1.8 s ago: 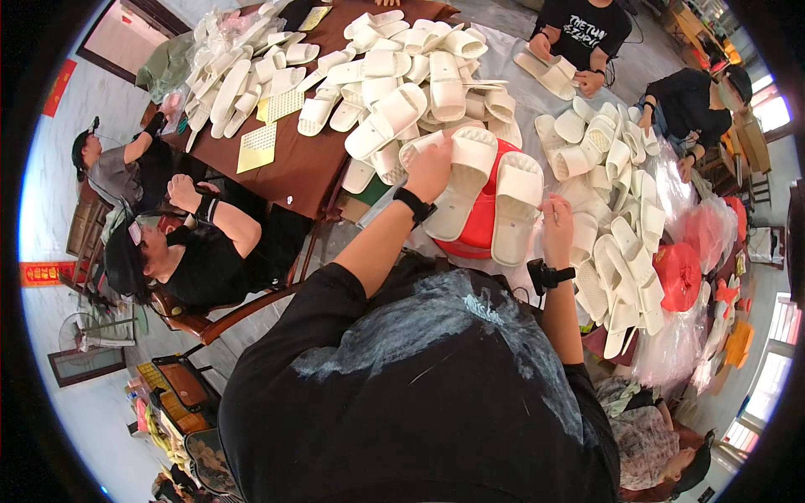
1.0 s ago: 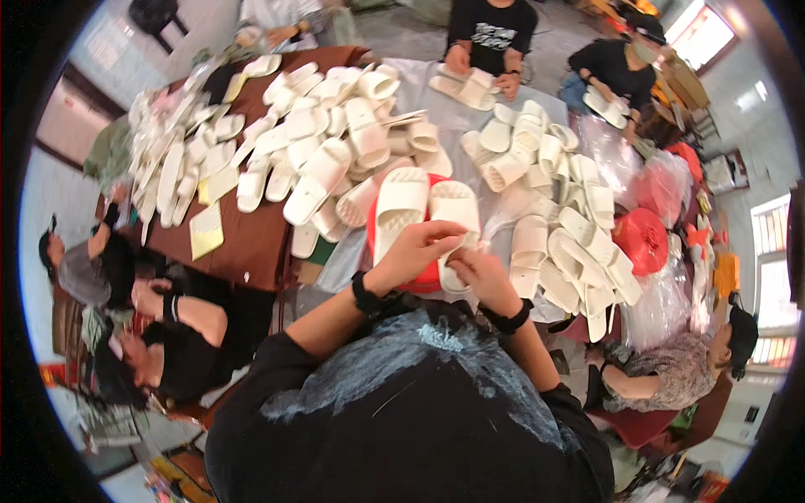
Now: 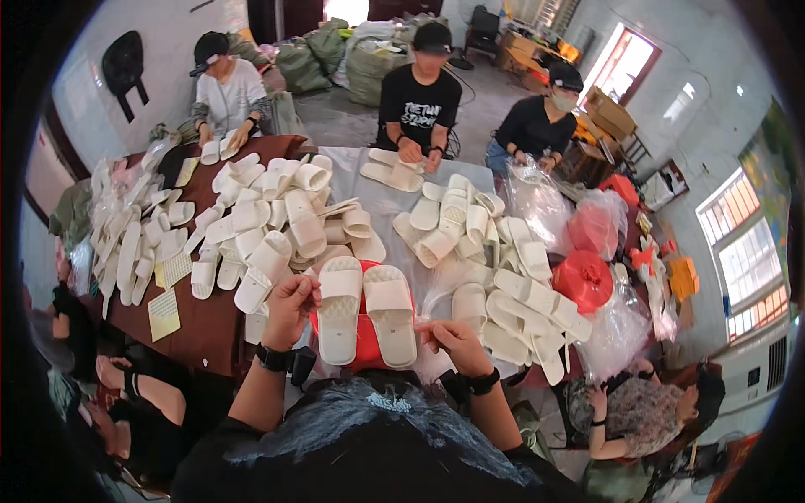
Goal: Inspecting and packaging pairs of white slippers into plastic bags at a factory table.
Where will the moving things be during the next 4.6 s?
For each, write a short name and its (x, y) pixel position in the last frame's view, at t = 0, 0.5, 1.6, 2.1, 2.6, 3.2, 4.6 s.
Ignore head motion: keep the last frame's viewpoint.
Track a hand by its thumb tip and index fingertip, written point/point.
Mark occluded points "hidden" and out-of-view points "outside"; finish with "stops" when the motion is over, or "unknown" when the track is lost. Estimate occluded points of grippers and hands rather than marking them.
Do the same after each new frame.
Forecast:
thin clear plastic tie: hidden hidden (360, 340) (376, 330) (361, 331) hidden hidden
left hand: (307, 281)/(316, 286) (286, 282)/(296, 284) (327, 315)/(344, 319) (336, 297)/(349, 302) (341, 323)/(353, 333) (356, 347)/(360, 360) (356, 319)/(355, 312)
right hand: (433, 330)/(417, 333) (434, 310)/(424, 314) (390, 335)/(376, 338) (421, 355)/(414, 362) (396, 357)/(386, 334) (435, 326)/(424, 315) (400, 328)/(394, 328)

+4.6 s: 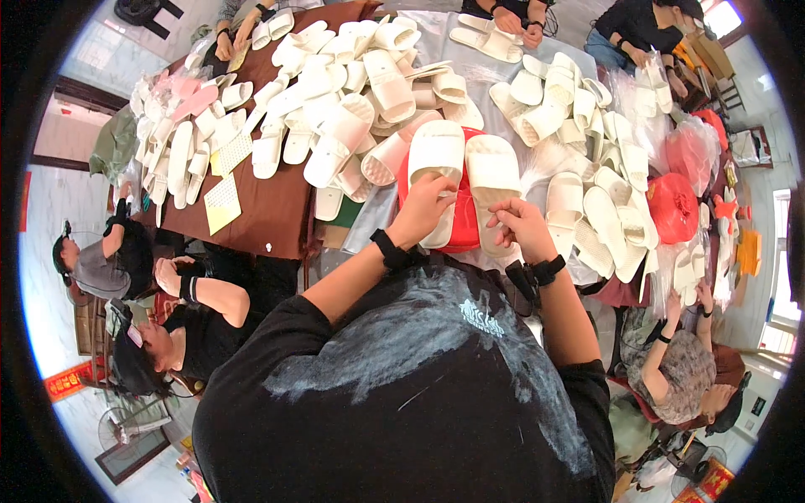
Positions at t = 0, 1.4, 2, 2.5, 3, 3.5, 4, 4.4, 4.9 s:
left hand: (451, 197)/(450, 189) (459, 198)/(459, 187) (442, 182)/(443, 176) (456, 195)/(448, 193) (443, 186)/(443, 193) (430, 186)/(435, 202) (442, 207)/(443, 221) (432, 211)/(436, 226) (435, 188)/(442, 201)
right hand: (501, 213)/(493, 212) (500, 212)/(493, 209) (490, 204)/(481, 202) stops

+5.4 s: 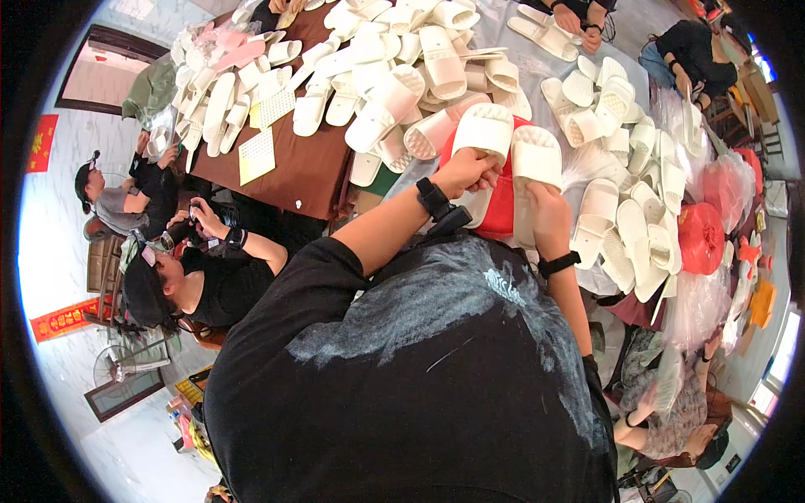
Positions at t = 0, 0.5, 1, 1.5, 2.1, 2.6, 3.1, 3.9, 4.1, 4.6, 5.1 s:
thin clear plastic tie: hidden hidden hidden hidden hidden hidden hidden hidden (518, 122) (571, 154) (536, 141)
left hand: (498, 159)/(499, 173) (496, 154)/(498, 169) (494, 154)/(498, 168) (498, 151)/(502, 164) (499, 149)/(505, 161) (501, 152)/(505, 166) (498, 148)/(502, 157) (502, 155)/(505, 161) (503, 164)/(507, 175) (488, 158)/(486, 183) (521, 140)/(519, 151)
right hand: (533, 193)/(531, 189) (565, 132)/(566, 129) (513, 111)/(523, 111) (524, 112)/(525, 112) (504, 116)/(501, 113) (497, 122)/(498, 120) (495, 125)/(496, 126) (506, 118)/(505, 119) (527, 117)/(524, 120) (587, 139)/(583, 141) (556, 133)/(551, 134)

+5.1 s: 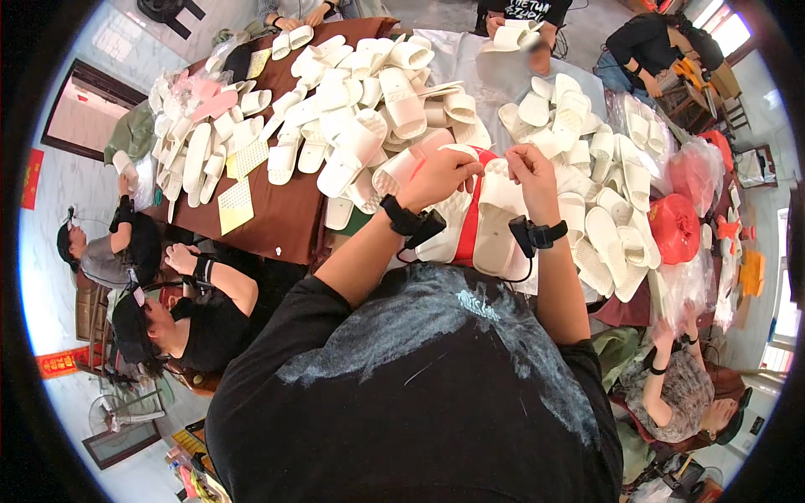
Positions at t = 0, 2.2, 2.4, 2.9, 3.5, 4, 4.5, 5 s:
white slipper: (448, 205) (588, 218) (600, 262) (669, 232) (655, 234) stops
white slipper: (498, 218) (589, 233) (610, 278) (682, 252) (659, 268) stops
left hand: (478, 167)/(478, 178) (361, 122)/(373, 131) (426, 131)/(432, 144) (428, 165)/(433, 173) (478, 213)/(480, 221) (424, 195)/(432, 209) (413, 174)/(425, 191) (410, 163)/(418, 173)
right hand: (511, 155)/(506, 158) (581, 227)/(583, 231) (604, 264)/(605, 264) (669, 233)/(670, 232) (486, 208)/(469, 200) (444, 212)/(431, 196) (440, 202)/(439, 205) (465, 200)/(464, 205)

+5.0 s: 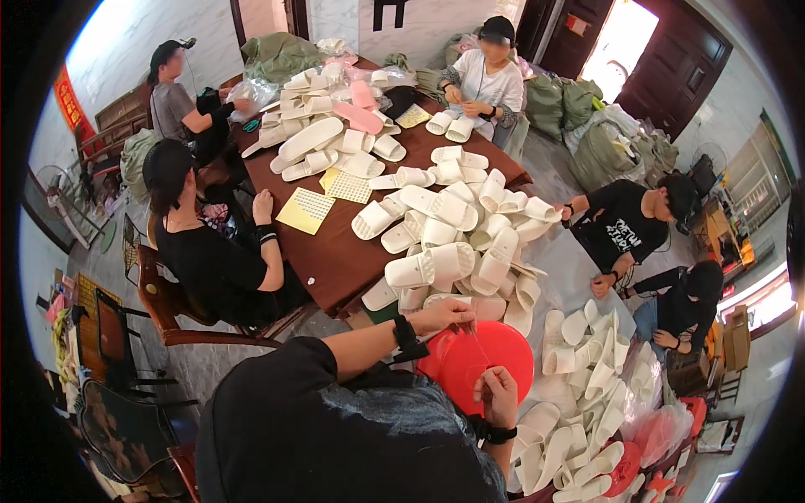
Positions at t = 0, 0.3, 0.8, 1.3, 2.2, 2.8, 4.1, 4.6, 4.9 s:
white slipper: (429, 267) (429, 267) (459, 245) (504, 324) (492, 372) (482, 341) (499, 381) (501, 388) (511, 388)
white slipper: hidden hidden hidden hidden (488, 315) (492, 310) (480, 346) (484, 351) (491, 353)
left hand: (472, 316)/(472, 327) (435, 274)/(439, 258) (459, 250)/(465, 243) (510, 333)/(521, 334) (498, 383)/(506, 380) (485, 320)/(481, 303) (485, 381)/(517, 366) (479, 378)/(502, 371) (489, 403)/(507, 396)
right hand: (492, 372)/(488, 375) (526, 390)/(523, 393) (530, 398)/(526, 401) (537, 395)/(533, 394) (502, 394)/(504, 390) (496, 396)/(499, 396) (524, 390)/(524, 389) (549, 405)/(548, 403) (521, 412)/(525, 411)

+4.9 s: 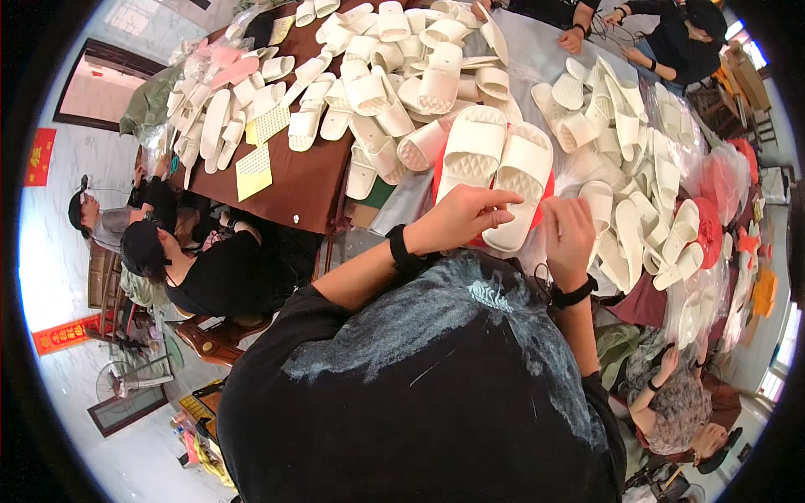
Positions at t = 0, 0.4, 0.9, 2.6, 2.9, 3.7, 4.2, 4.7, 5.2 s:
left hand: (506, 216)/(520, 197) (486, 193)/(487, 207) (477, 203)/(469, 216) (470, 119)/(454, 119) (463, 111)/(453, 111) (452, 118)/(445, 121) (449, 140)/(444, 141) (475, 183)/(479, 172) (470, 178)/(469, 175)
right hand: (548, 208)/(551, 205) (503, 247)/(504, 242) (504, 255)/(505, 251) (499, 187)/(502, 185) (500, 186)/(501, 183) (493, 184)/(501, 185) (483, 187)/(492, 187) (485, 189)/(494, 188) (486, 187)/(490, 181)

